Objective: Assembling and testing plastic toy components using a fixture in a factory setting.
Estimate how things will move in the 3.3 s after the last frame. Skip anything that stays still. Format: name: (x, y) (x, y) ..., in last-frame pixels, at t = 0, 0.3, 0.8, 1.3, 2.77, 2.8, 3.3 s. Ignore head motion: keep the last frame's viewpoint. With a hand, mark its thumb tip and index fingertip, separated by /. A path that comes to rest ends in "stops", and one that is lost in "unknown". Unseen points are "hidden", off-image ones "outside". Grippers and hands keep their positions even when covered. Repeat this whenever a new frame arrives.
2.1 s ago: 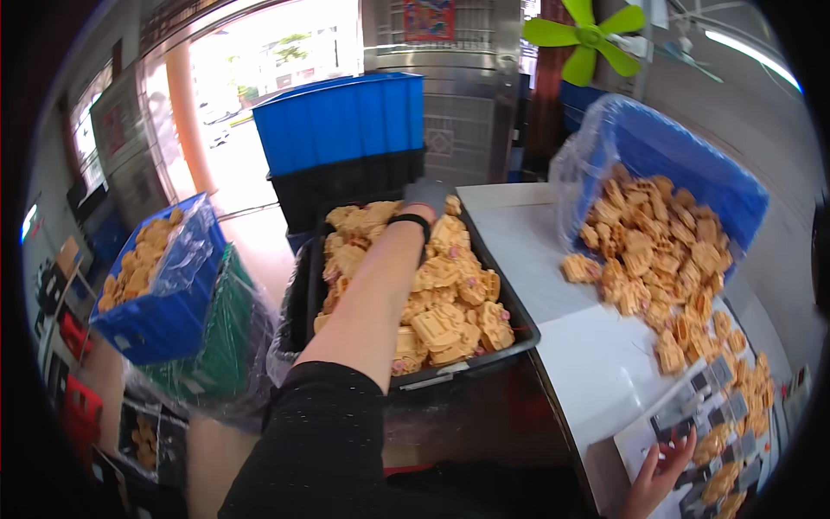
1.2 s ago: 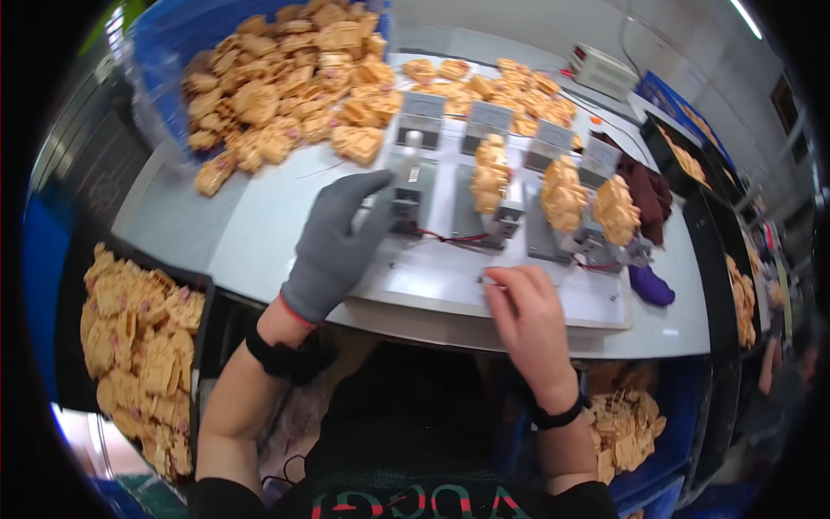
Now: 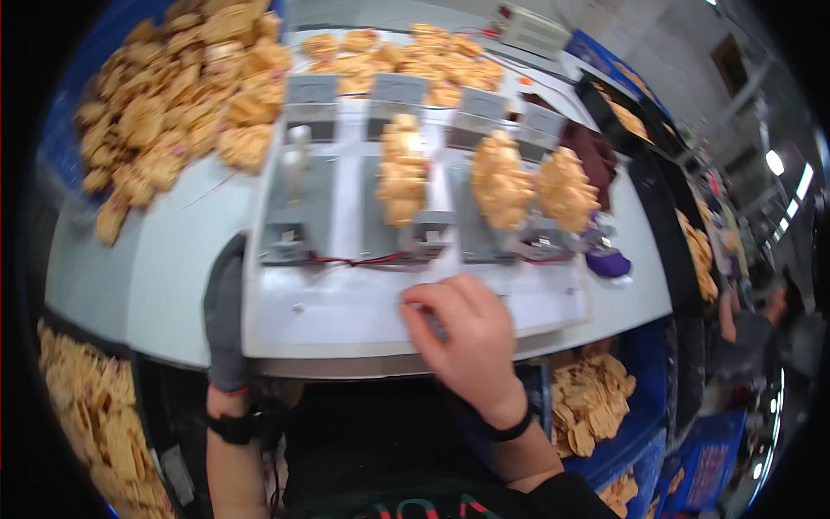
left hand: (230, 280)/(245, 261) (216, 298)/(211, 252) (231, 260)/(239, 227) (222, 258)/(233, 224) (213, 282)/(219, 245) (206, 282)/(213, 244) (215, 285)/(215, 243)
right hand: (409, 308)/(416, 302) (378, 311)/(392, 305) (413, 295)/(416, 286) (419, 293)/(419, 283) (392, 302)/(398, 298) (387, 303)/(394, 300) (392, 302)/(401, 297)

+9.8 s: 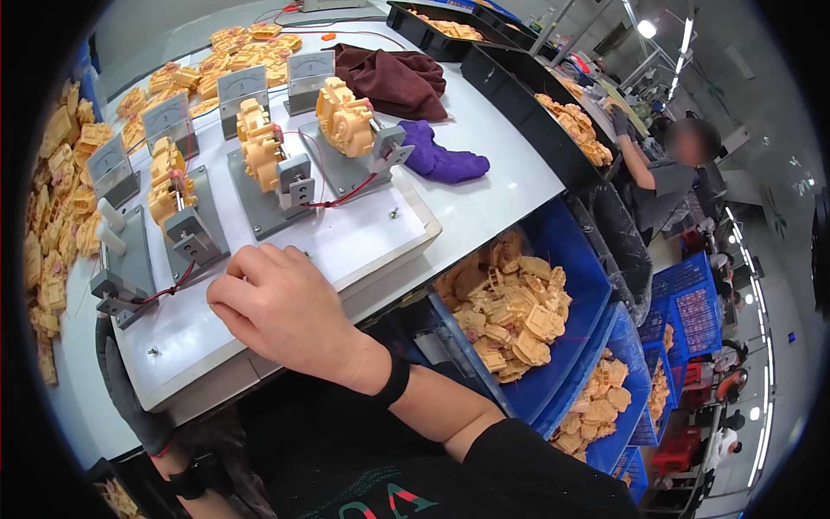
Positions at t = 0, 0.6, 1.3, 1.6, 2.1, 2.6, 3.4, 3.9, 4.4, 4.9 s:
tan plastic toy gearbox: (170, 184) (170, 184) (170, 184) (170, 184) (170, 184) (170, 184) (181, 182) (194, 190) hidden hidden
left hand: (125, 357)/(105, 318) (123, 360)/(104, 320) (124, 346)/(117, 313) (117, 344)/(112, 313) (119, 340)/(116, 309) (122, 339)/(117, 306) (140, 189)/(169, 128) (171, 208)/(200, 160) (134, 123)/(142, 116) unknown
right hand: (223, 306)/(224, 301) (223, 305)/(225, 301) (236, 301)/(235, 296) (237, 303)/(233, 298) (240, 302)/(237, 299) (243, 301)/(236, 272) (227, 282)/(217, 217) (220, 293)/(206, 229) (249, 264)/(230, 203) (263, 254)/(247, 180)

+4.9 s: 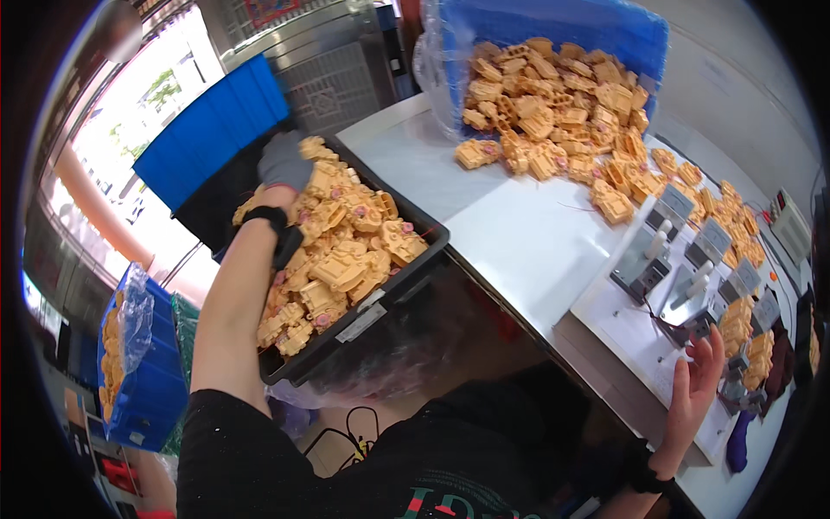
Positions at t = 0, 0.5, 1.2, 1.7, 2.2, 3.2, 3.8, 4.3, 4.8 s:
tan plastic toy gearbox: (309, 149) (349, 143) (415, 138) stops
tan plastic toy gearbox: (735, 326) (735, 326) (735, 326) (735, 326) (735, 326) (735, 326) hidden hidden (396, 170)
left hand: (313, 154)/(306, 141) (489, 162)/(514, 122) (558, 289)/(562, 281) (572, 296)/(578, 282) (560, 284)/(569, 280) (562, 283)/(570, 271) (715, 340)/(730, 339) (740, 248)/(742, 248) (389, 172)/(395, 154)
right hand: (682, 364)/(714, 328) (698, 404)/(709, 392) (686, 407)/(688, 407) (696, 409)/(697, 406) (688, 409)/(694, 402) (691, 411)/(711, 399) (706, 391)/(725, 377) (712, 401)/(732, 382) (711, 407)/(737, 382)

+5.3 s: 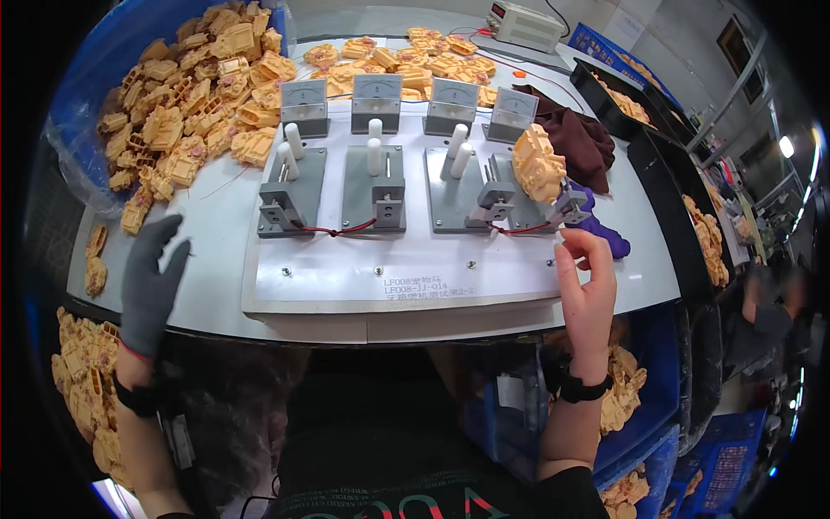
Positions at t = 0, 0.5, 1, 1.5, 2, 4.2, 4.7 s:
tan plastic toy gearbox: (538, 163) (538, 163) (538, 163) (538, 163) (538, 163) (544, 170) (230, 215)
left hand: (179, 250)/(174, 221) (217, 300)/(220, 263) (212, 303)/(225, 266) (216, 302)/(224, 264) (219, 301)/(224, 264) (505, 165)/(551, 149) (551, 174)/(554, 166)
right hand: (558, 252)/(565, 234) (555, 261)/(553, 256) (556, 267)/(554, 259) (555, 269)/(555, 257) (554, 270)/(556, 263) (546, 221)/(570, 196) (556, 222)/(573, 219)

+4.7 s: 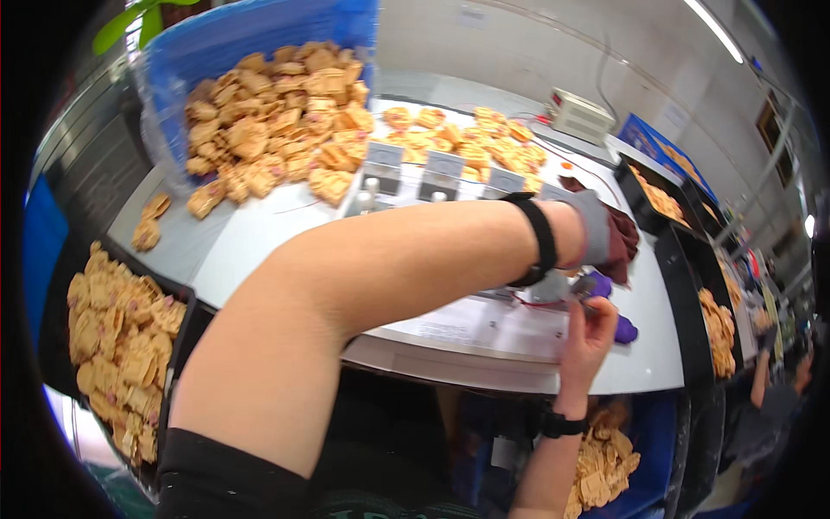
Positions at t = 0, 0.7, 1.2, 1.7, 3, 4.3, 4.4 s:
tan plastic toy gearbox: (156, 206) (156, 206) (156, 206) (156, 206) (170, 205) (70, 363) (76, 355)
tan plastic toy gearbox: (329, 236) (124, 223) (134, 279) hidden hidden hidden hidden
left hand: (574, 263)/(578, 257) (121, 232)/(124, 211) (133, 287)/(139, 266) (159, 251)/(154, 228) (170, 227)/(163, 200) (80, 379)/(70, 374) (81, 365)/(73, 361)
right hand: (571, 305)/(587, 304) (604, 303)/(609, 288) (620, 304)/(628, 290) (614, 306)/(624, 293) (624, 320)/(633, 306) unknown

